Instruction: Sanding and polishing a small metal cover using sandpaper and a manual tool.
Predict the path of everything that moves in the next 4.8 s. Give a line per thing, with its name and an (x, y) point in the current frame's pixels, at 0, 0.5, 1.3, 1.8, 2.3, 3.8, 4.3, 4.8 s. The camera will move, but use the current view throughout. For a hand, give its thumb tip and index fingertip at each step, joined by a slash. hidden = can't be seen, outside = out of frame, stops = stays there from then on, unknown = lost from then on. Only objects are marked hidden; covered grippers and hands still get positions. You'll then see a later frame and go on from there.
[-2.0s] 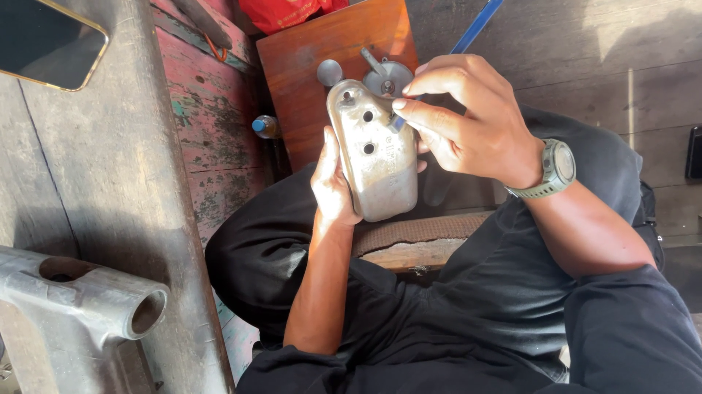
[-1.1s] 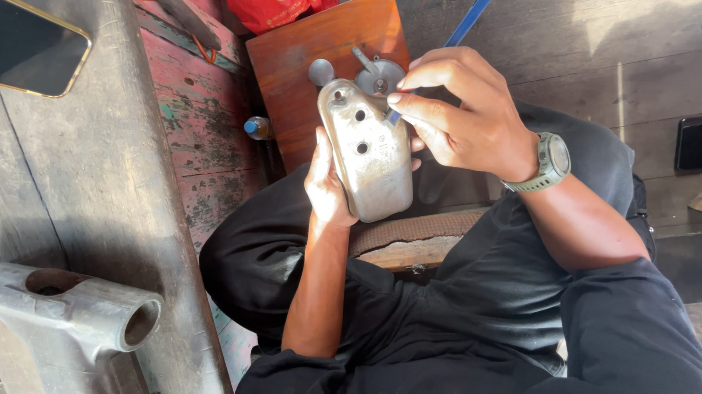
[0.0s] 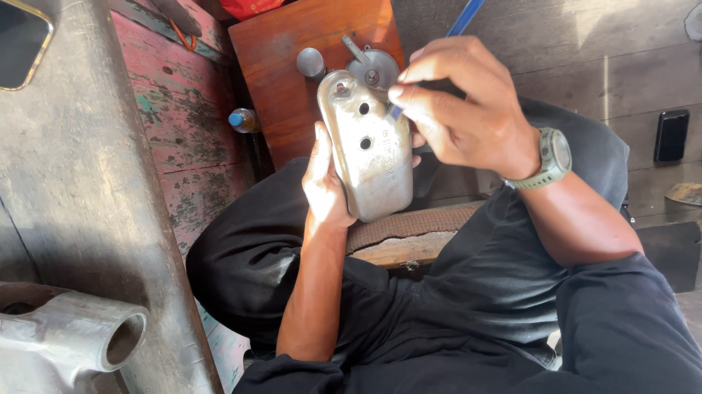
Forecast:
long blue hand tool: (441, 45) (443, 39) (438, 48) (441, 48) (436, 61) (426, 65) (441, 48) (424, 68)
left hand: (314, 127)/(379, 103) (313, 124)/(379, 101) (313, 124)/(377, 100) (314, 124)/(378, 103) (318, 121)/(375, 102) (320, 125)/(361, 108) (323, 120)/(377, 100) (326, 125)/(367, 106)
right hand: (406, 104)/(396, 99) (407, 99)/(396, 95) (408, 104)/(395, 98) (406, 105)/(397, 97) (399, 116)/(393, 106) (396, 138)/(384, 112) (404, 120)/(393, 97) (396, 129)/(381, 113)

